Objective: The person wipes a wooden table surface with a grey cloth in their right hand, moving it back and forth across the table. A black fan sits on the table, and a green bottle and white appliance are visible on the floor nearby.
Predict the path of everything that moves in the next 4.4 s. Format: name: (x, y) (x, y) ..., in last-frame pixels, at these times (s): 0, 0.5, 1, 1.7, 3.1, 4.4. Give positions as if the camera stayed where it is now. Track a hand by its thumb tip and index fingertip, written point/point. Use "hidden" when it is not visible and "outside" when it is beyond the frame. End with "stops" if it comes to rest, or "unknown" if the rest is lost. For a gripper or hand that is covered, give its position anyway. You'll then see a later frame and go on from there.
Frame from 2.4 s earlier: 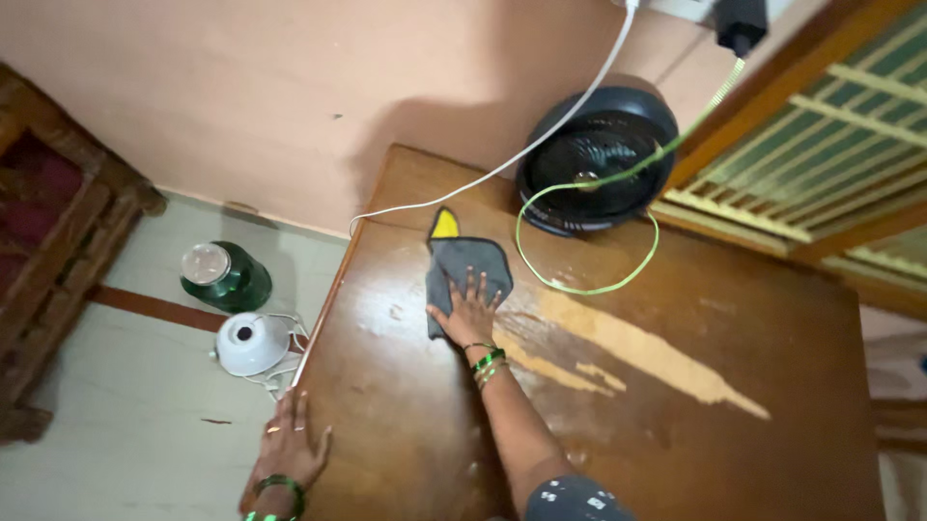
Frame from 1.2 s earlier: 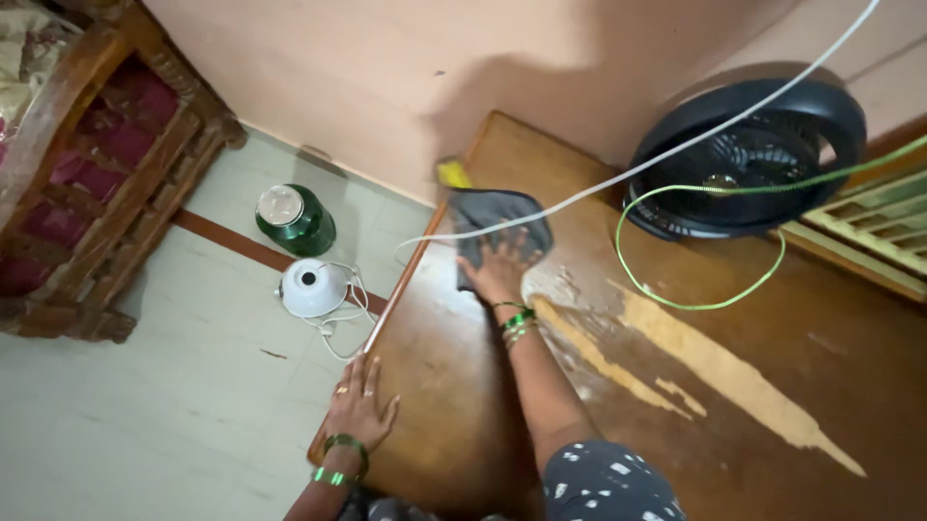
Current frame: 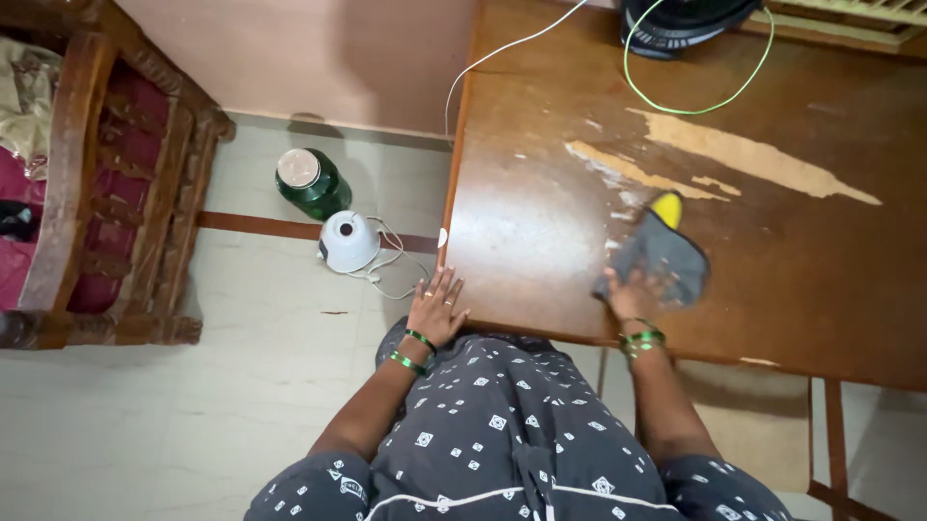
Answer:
grey and yellow cloth: (659, 258) (486, 278) (687, 340) (675, 304) outside (727, 245)
left hand: (466, 312)/(459, 278) (462, 301)/(443, 271) (493, 319)/(479, 277) (479, 287)/(461, 253) (521, 280)/(495, 249) (517, 276)/(497, 247)
right hand: (607, 267)/(644, 250) (468, 339)/(475, 299) (629, 374)/(667, 332) (636, 361)/(660, 321) (869, 347)/(902, 346) (686, 272)/(700, 267)

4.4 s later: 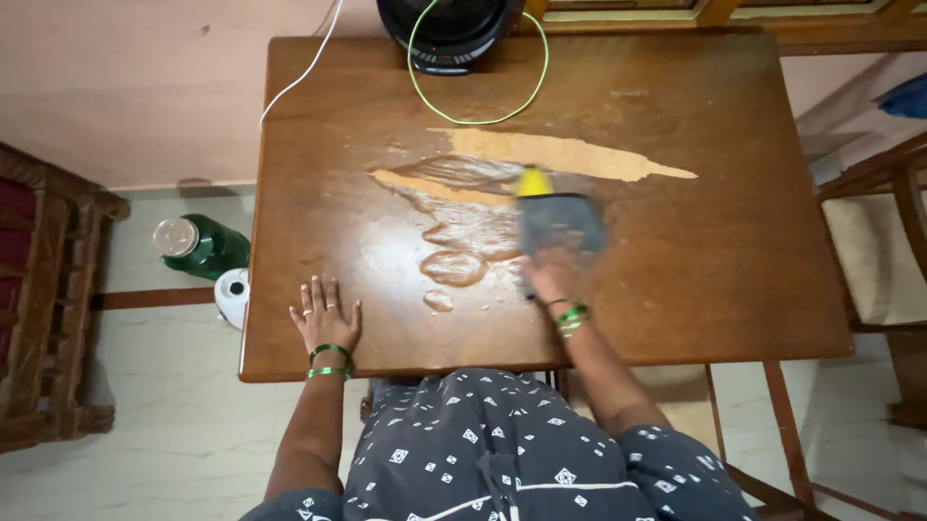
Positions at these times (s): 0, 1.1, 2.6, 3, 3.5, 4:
grey and yellow cloth: (556, 229) (537, 275) (727, 242) (578, 189) (486, 246) (540, 273)
left hand: (358, 303)/(332, 279) (362, 299)/(337, 274) (357, 289)/(329, 262) (358, 282)/(327, 253) (361, 278)/(329, 250) (353, 291)/(334, 256)
right hand: (525, 262)/(541, 254) (517, 310)/(543, 287) (675, 219)/(715, 220) (528, 210)/(555, 196) (474, 293)/(489, 277) (491, 304)/(519, 292)

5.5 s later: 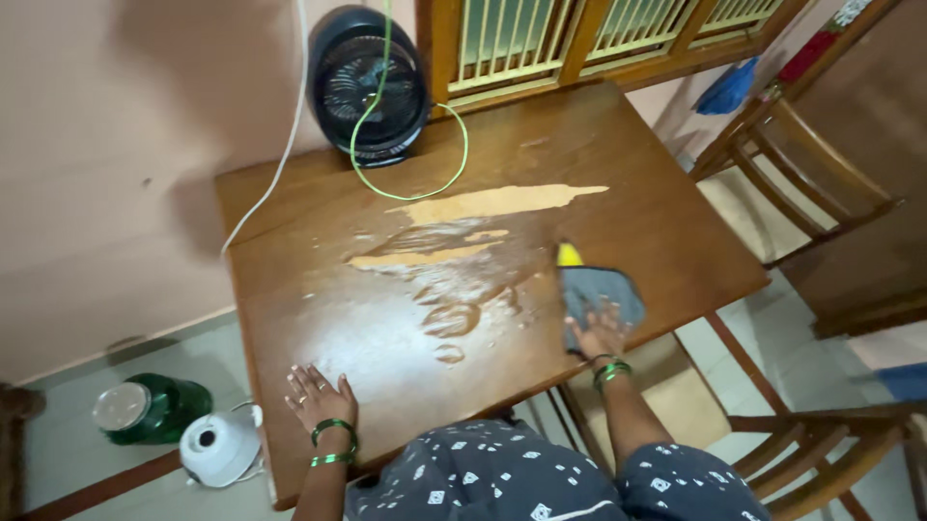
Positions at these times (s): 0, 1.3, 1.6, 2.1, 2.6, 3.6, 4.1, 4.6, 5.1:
grey and yellow cloth: (597, 298) (619, 223) (638, 203) (566, 137) (424, 141) (661, 203) (498, 278) (577, 284) (389, 358)
left hand: (343, 374)/(307, 361) (406, 296)/(361, 296) (400, 295)/(352, 293) (375, 283)/(324, 283) (370, 288)/(322, 292) (384, 278)/(338, 277) (389, 346)/(356, 323) (305, 385)/(269, 371) (306, 387)/(269, 373)
right hand: (562, 317)/(583, 295) (593, 244)/(609, 233) (610, 216)/(628, 210) (535, 156)/(552, 141) (425, 172)/(424, 157) (629, 211)/(648, 194) (491, 319)/(495, 290) (533, 300)/(558, 276) (406, 410)/(406, 380)

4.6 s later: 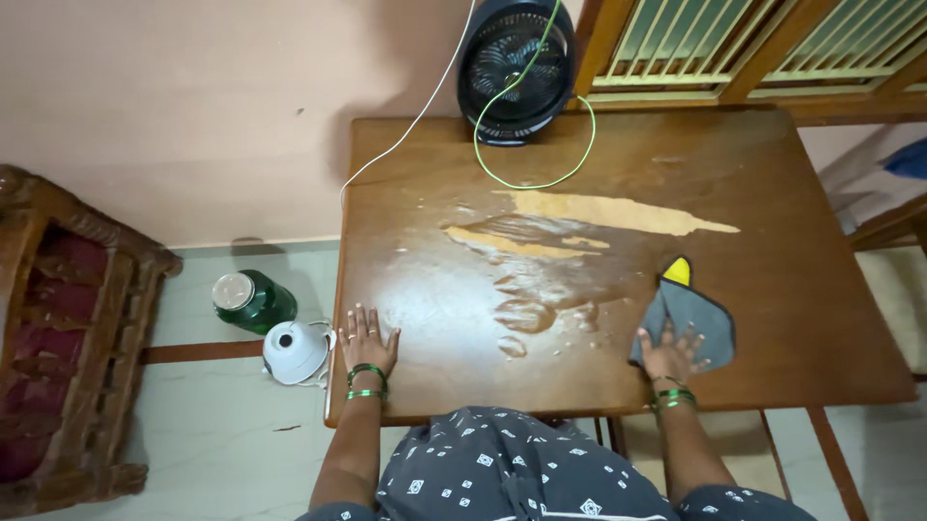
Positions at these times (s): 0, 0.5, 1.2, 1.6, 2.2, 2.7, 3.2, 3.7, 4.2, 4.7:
grey and yellow cloth: (685, 321) (476, 331) (486, 316) (583, 290) (569, 281) (694, 272) (520, 245) (470, 206) (458, 151) (374, 151)
left hand: (398, 329)/(372, 307) (398, 331)/(371, 308) (400, 330)/(376, 307) (394, 333)/(369, 311) (388, 329)/(363, 307) (401, 334)/(367, 319) (403, 301)/(364, 276) (398, 270)/(368, 242) stops
right hand: (632, 323)/(665, 307) (478, 382)/(484, 356) (476, 367)/(485, 347) (557, 322)/(577, 308) (552, 322)/(563, 296) (651, 269)/(680, 264) (507, 283)/(515, 261) (464, 230)/(473, 214) (437, 169)/(450, 153) (363, 183)/(367, 158)

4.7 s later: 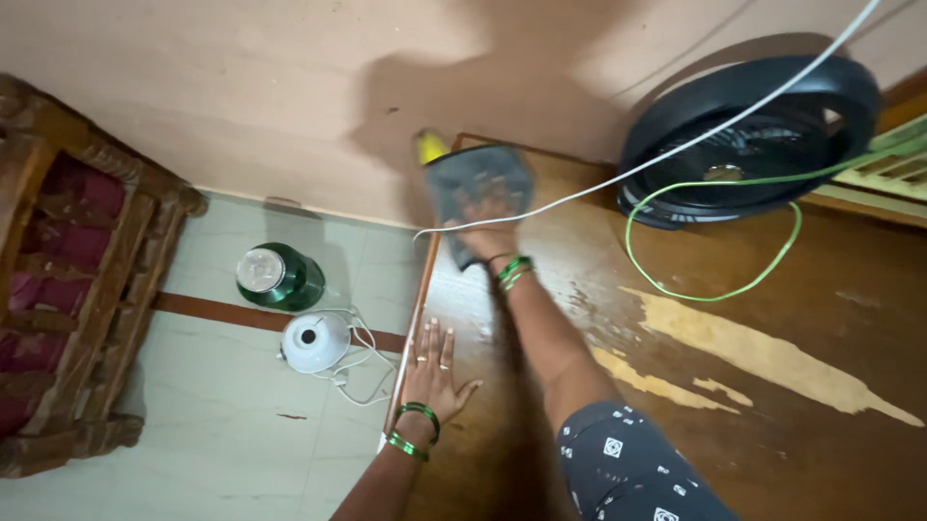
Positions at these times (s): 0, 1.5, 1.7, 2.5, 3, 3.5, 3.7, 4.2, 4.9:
grey and yellow cloth: (477, 188) (739, 461) (648, 405) outside (642, 517) outside outside (503, 480) (535, 368)
left hand: (478, 380)/(445, 326) (426, 431)/(368, 396) (412, 457)/(353, 425) (430, 493)/(387, 446) (428, 482)/(390, 449) (436, 495)/(405, 461) (438, 490)/(409, 451) (421, 491)/(400, 446) (424, 487)/(398, 440)
right hand: (452, 227)/(465, 193) (684, 443)/(720, 427) (587, 409)/(621, 380) outside outside/(631, 515) outside outside outside/(502, 497) (491, 399)/(514, 363)

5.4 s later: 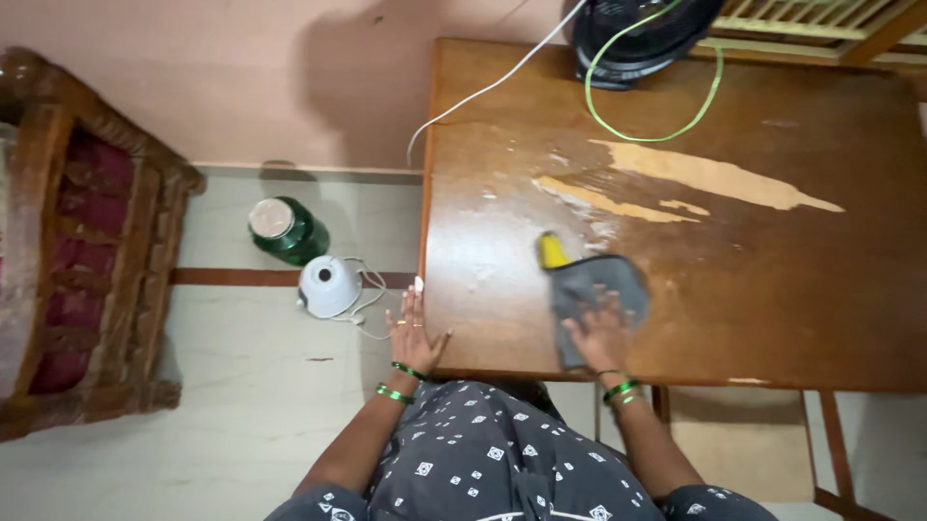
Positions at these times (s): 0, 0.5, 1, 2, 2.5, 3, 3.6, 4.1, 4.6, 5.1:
grey and yellow cloth: (594, 297) (537, 287) (738, 330) (772, 323) (653, 294) (858, 348) (678, 317) (852, 343) (611, 295) (721, 317)
left hand: (451, 330)/(416, 291) (449, 326)/(419, 286) (438, 318)/(402, 289) (540, 306)/(518, 268) (573, 304)/(540, 259) (591, 334)/(565, 262) (581, 338)/(553, 260) (577, 307)/(560, 271) (563, 298)/(552, 266) (566, 311)/(546, 261)
right hand: (565, 323)/(580, 297) (516, 323)/(527, 290) (690, 330)/(721, 314) (724, 334)/(745, 319) (629, 329)/(640, 301) (804, 342)/(835, 328) (658, 351)/(670, 326) (801, 330)/(836, 322) (602, 337)/(607, 312) (673, 313)/(706, 304)

